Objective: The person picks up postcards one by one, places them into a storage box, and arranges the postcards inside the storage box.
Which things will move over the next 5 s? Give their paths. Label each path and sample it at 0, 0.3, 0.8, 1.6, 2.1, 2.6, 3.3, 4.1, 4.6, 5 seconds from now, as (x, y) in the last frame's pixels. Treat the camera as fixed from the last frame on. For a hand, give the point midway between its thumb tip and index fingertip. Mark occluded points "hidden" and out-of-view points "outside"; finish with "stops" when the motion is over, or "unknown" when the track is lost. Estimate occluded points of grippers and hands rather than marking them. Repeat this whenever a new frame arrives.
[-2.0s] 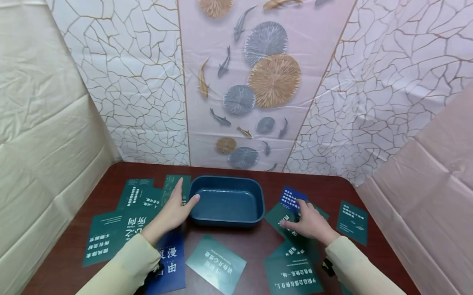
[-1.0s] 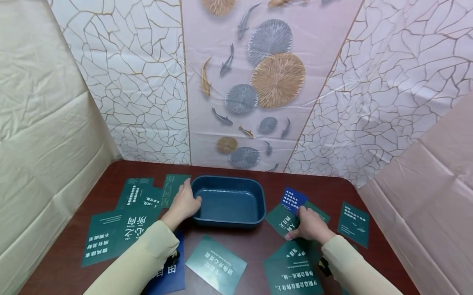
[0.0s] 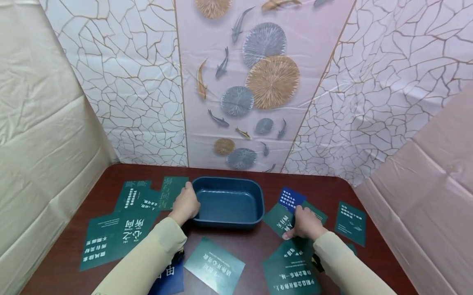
green postcard with large white characters: (281, 220) (282, 220) (290, 220) (283, 187) (244, 186) (235, 197) (227, 206) (226, 209) (227, 209) (231, 209)
right hand: (294, 221) (294, 221) (302, 214) (299, 181) (260, 178) (245, 188) (239, 197) (236, 203) (236, 203) (240, 193)

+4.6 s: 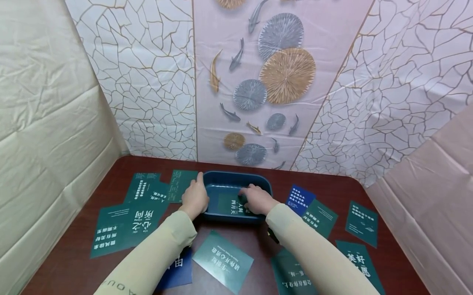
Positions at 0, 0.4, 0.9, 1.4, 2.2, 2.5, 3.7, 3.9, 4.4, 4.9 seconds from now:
right hand: (245, 199) (250, 189) (294, 182) (320, 208) (323, 209) (324, 210) (323, 209) (323, 209) (325, 209) (328, 209)

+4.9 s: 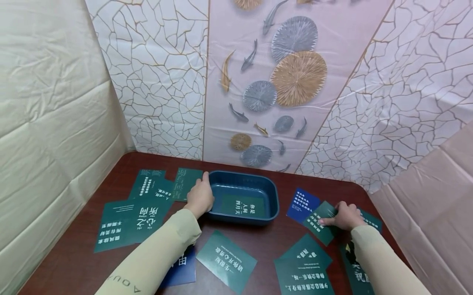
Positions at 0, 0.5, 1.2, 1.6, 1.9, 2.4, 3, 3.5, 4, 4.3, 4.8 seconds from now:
green postcard with three lines of white text: (323, 223) (327, 220) (320, 203) (309, 190) (297, 185) (271, 188) (254, 193) (252, 194) (248, 197) (244, 201) (243, 202)
right hand: (333, 213) (343, 209) (337, 188) (327, 177) (316, 175) (287, 176) (268, 181) (266, 184) (262, 188) (260, 191) (258, 193)

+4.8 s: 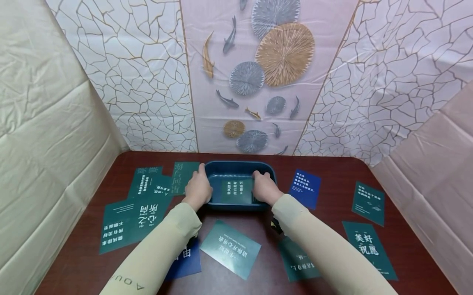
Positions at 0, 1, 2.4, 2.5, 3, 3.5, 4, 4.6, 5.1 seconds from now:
right hand: (256, 180) (258, 182) (305, 173) (308, 176) (307, 182) (306, 183) (309, 185) (312, 182) (313, 181)

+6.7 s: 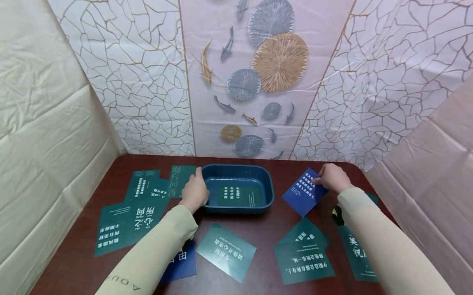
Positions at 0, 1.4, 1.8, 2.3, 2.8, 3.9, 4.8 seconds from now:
blue postcard with small white text: (306, 192) (296, 170) (280, 173) (263, 179) (241, 181) (238, 186) (235, 195)
right hand: (320, 180) (318, 165) (301, 167) (283, 169) (260, 169) (258, 171) (253, 181)

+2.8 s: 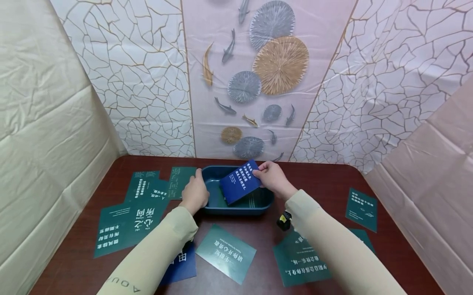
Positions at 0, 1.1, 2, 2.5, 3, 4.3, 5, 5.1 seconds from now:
blue postcard with small white text: (241, 182) (239, 187) (236, 196) (235, 196) (236, 198) stops
right hand: (261, 171) (258, 172) (254, 182) (239, 189) (242, 193) (290, 167) (341, 186) (347, 190)

